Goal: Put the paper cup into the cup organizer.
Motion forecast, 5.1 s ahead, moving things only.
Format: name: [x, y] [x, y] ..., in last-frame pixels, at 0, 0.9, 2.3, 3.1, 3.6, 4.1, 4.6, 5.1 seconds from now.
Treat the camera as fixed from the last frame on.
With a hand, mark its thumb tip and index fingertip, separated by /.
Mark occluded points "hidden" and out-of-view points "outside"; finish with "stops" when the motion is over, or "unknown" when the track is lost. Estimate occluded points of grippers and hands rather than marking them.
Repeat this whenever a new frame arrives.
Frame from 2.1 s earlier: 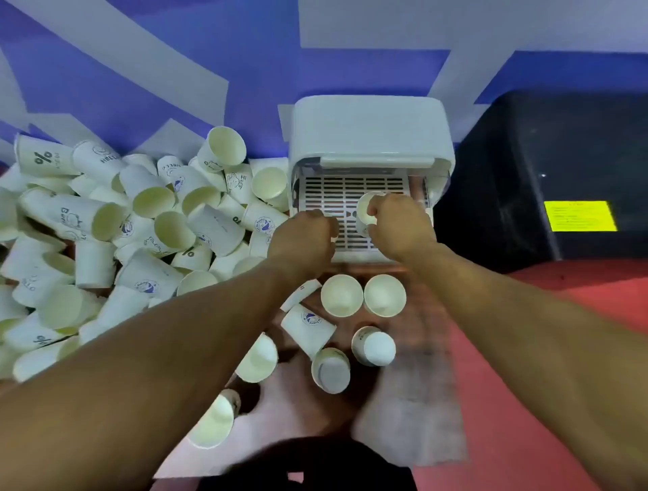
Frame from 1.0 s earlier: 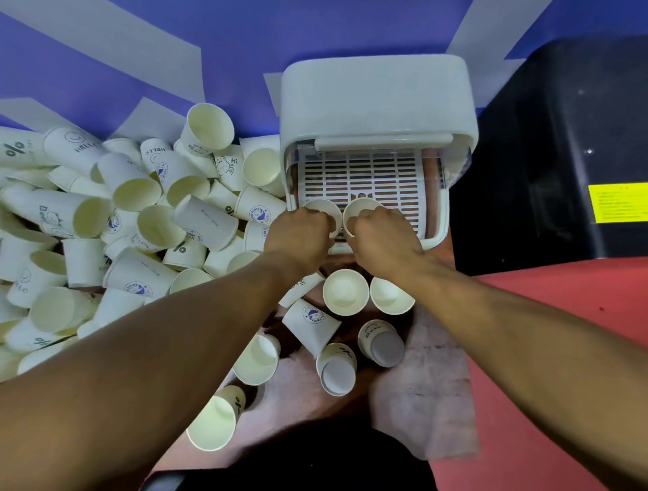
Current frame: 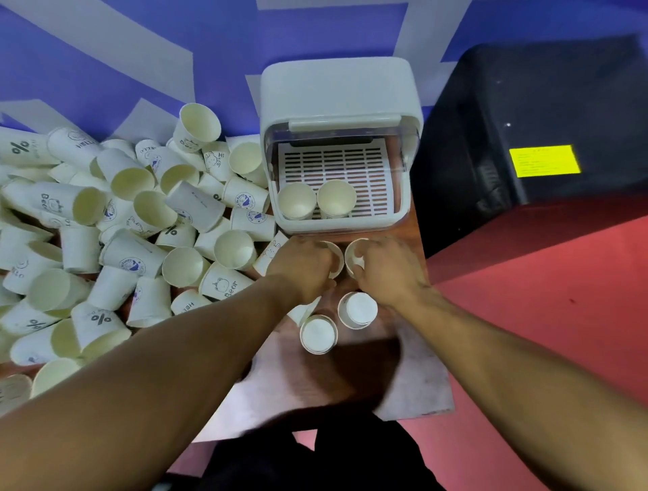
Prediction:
white paper cup: [327, 259] [328, 250] [298, 192] [301, 201] [300, 198] [305, 199] stops
white paper cup: [359, 257] [362, 245] [338, 186] [338, 191] [334, 189] [332, 194] stops
left hand: [337, 277]/[332, 261] [325, 263]/[325, 259] [286, 221]/[288, 220] [290, 214]/[299, 214] [301, 212]/[304, 192] [208, 208]/[202, 194] [130, 227]/[109, 216] [127, 232]/[115, 223]
right hand: [361, 261]/[358, 257] [364, 260]/[356, 255] [331, 204]/[339, 207] [327, 206]/[334, 213] [324, 211]/[328, 204] [229, 205]/[234, 191] [188, 210]/[198, 179] [178, 217]/[188, 187]

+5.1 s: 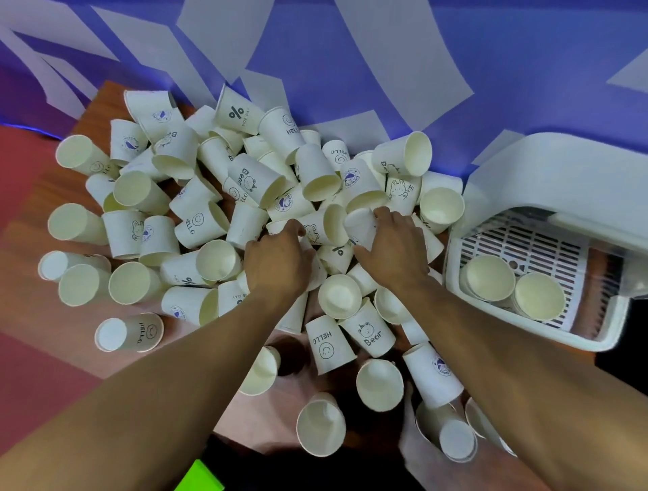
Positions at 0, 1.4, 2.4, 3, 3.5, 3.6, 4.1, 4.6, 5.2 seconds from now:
white paper cup with blue logo: [304, 265] [450, 287] [521, 267] [486, 274] [484, 275] [489, 278] hidden hidden hidden
white paper cup with small print: [362, 229] [528, 296] [587, 292] [534, 290] [528, 289] [532, 291] [537, 288] stops
left hand: [309, 244]/[299, 228] [475, 296]/[488, 272] [521, 295]/[515, 294] [454, 304]/[481, 296] [471, 296]/[487, 288] [486, 299]/[493, 282] [417, 265]/[414, 252] [365, 217]/[367, 217] [364, 186]/[341, 200]
right hand: [357, 246]/[377, 219] [536, 316]/[598, 271] [587, 321]/[576, 302] [534, 323]/[521, 309] [522, 316]/[513, 306] [521, 312]/[520, 298] [459, 273]/[461, 252] [413, 194]/[417, 174] [399, 185]/[396, 174]

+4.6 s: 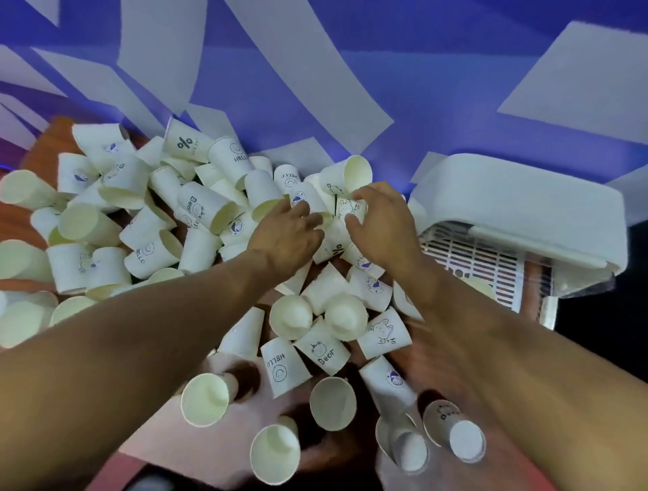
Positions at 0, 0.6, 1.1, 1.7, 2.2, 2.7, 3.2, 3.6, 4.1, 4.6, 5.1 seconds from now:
white paper cup with blue logo: [307, 199] [319, 207] [322, 192] [410, 249] [452, 276] [437, 277] [435, 284] stops
white paper cup with deer print: [346, 175] [348, 174] [370, 183] [490, 268] [532, 301] [490, 288] [476, 294] stops
left hand: [308, 238]/[312, 237] [306, 208]/[286, 223] [309, 215]/[299, 220] [391, 298]/[405, 298] [472, 315]/[471, 307] [454, 304]/[451, 297] [448, 300]/[448, 302] [439, 300]/[437, 304] [426, 304]/[435, 295] [382, 371]/[377, 352] [350, 442]/[338, 416]
right hand: [351, 214]/[354, 195] [341, 206]/[339, 194] [374, 204]/[361, 198] [508, 304]/[523, 262] [543, 341]/[545, 306] [498, 327]/[497, 293] [477, 329]/[469, 304] [464, 330]/[458, 301] [466, 323]/[461, 297] [419, 389]/[414, 361] [373, 461]/[368, 430]

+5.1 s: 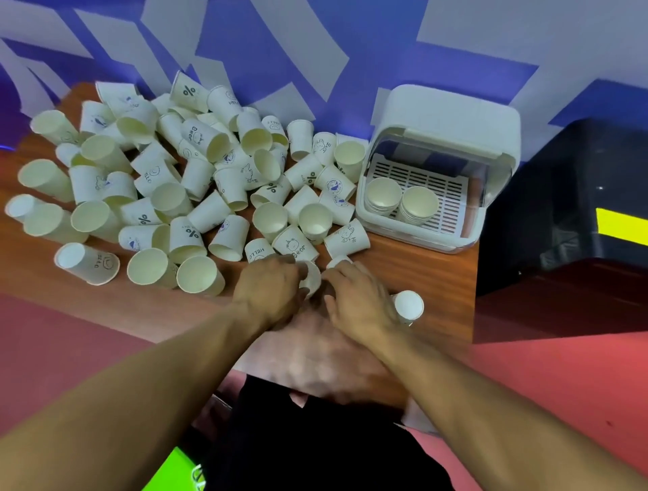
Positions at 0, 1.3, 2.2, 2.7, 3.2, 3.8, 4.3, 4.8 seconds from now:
white paper cup: hidden [314, 208] [389, 179] [385, 189] [389, 183] [388, 190] stops
white paper cup: [307, 277] [359, 202] [428, 190] [420, 199] [423, 194] [420, 200] stops
white paper cup with black print: [359, 316] [359, 316] [359, 316] [359, 316] [359, 316] [363, 322] [376, 290] [374, 231]
white paper cup with deer print: [407, 307] [407, 307] [407, 307] [407, 307] [407, 307] [393, 308] [417, 285] [416, 238]
left hand: [311, 284]/[303, 272] [320, 232]/[316, 229] [383, 199]/[384, 198] [371, 205]/[384, 204] [387, 221]/[396, 207] [372, 330]/[377, 308] [378, 299]/[362, 272] [389, 254]/[386, 201]
right hand: [328, 294]/[325, 276] [354, 230]/[352, 223] [424, 209]/[421, 204] [413, 219]/[408, 216] [411, 214]/[412, 206] [393, 304]/[400, 284] [415, 293]/[438, 288] [409, 236]/[431, 212]

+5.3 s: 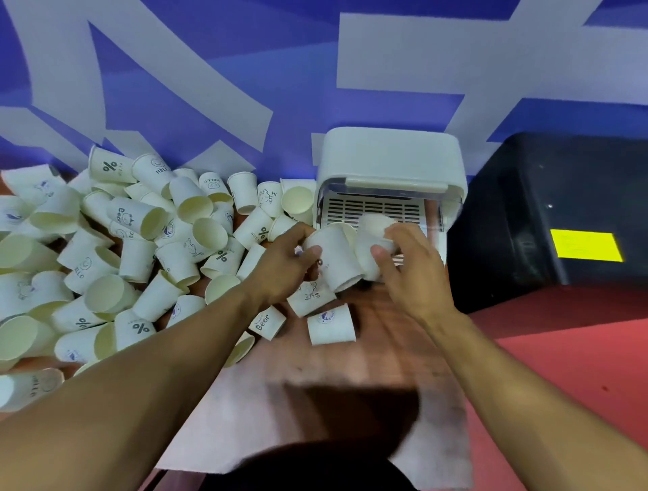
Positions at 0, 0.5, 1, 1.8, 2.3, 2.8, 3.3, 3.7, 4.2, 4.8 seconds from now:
white paper cup with black print: [333, 256] [340, 216] [337, 235] [339, 237] stops
white paper cup with deer print: [376, 243] [393, 216] [383, 238] [377, 238] [378, 243] stops
white paper cup with deer print: [138, 218] [138, 218] [138, 218] [138, 218] [138, 218] [138, 218] [131, 210] [150, 208] [137, 171] [245, 181]
white paper cup with HELLO print: [189, 198] [189, 198] [189, 198] [189, 198] [189, 198] [189, 198] [182, 192] [197, 194] [191, 187] [308, 184]
left hand: [323, 243]/[322, 246] [337, 230]/[338, 231] [339, 258]/[343, 253] [344, 258]/[344, 252] [247, 290]/[249, 271] [115, 275]/[118, 260] [119, 223]/[144, 217] [130, 210]/[142, 218] [110, 183]/[126, 188] [224, 200]/[229, 191]
right hand: [377, 245]/[383, 241] [391, 226]/[388, 236] [380, 261]/[381, 258] [360, 250]/[370, 249] [265, 283]/[268, 262] [163, 265]/[171, 249] [140, 205]/[171, 203] [169, 197]/[186, 201] [177, 170]/[187, 165] [292, 196]/[294, 192]

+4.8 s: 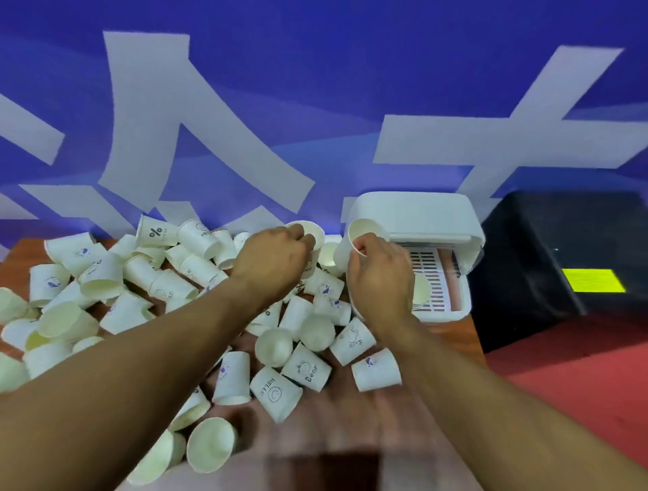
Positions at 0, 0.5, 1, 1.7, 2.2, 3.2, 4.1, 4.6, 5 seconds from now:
white paper cup with deer print: [305, 242] [387, 254] [380, 277] [374, 284] stops
white paper cup with HELLO print: [359, 242] [439, 259] [419, 277] [409, 284] [413, 286] [413, 286] [413, 286] [413, 286] hidden
white paper cup with deer print: [101, 275] [101, 275] [101, 275] [101, 275] [101, 275] [101, 275] [136, 258] [201, 254] [339, 254]
white printed paper cup: [250, 293] [250, 293] [250, 293] [250, 293] [250, 293] [239, 297] [199, 260] [258, 259] [399, 257]
left hand: [294, 260]/[298, 252] [407, 268]/[396, 265] [393, 289]/[391, 289] [381, 297]/[383, 294] [349, 304]/[345, 286] [121, 311]/[122, 307] [116, 266]/[115, 263] [203, 265]/[200, 240] [354, 270]/[354, 262]
right hand: [357, 254]/[358, 250] [440, 272]/[443, 266] [420, 288]/[418, 289] [404, 298]/[404, 300] [362, 296]/[359, 282] [231, 298]/[243, 284] [182, 271]/[185, 264] [245, 275]/[247, 265] [395, 275]/[395, 267]

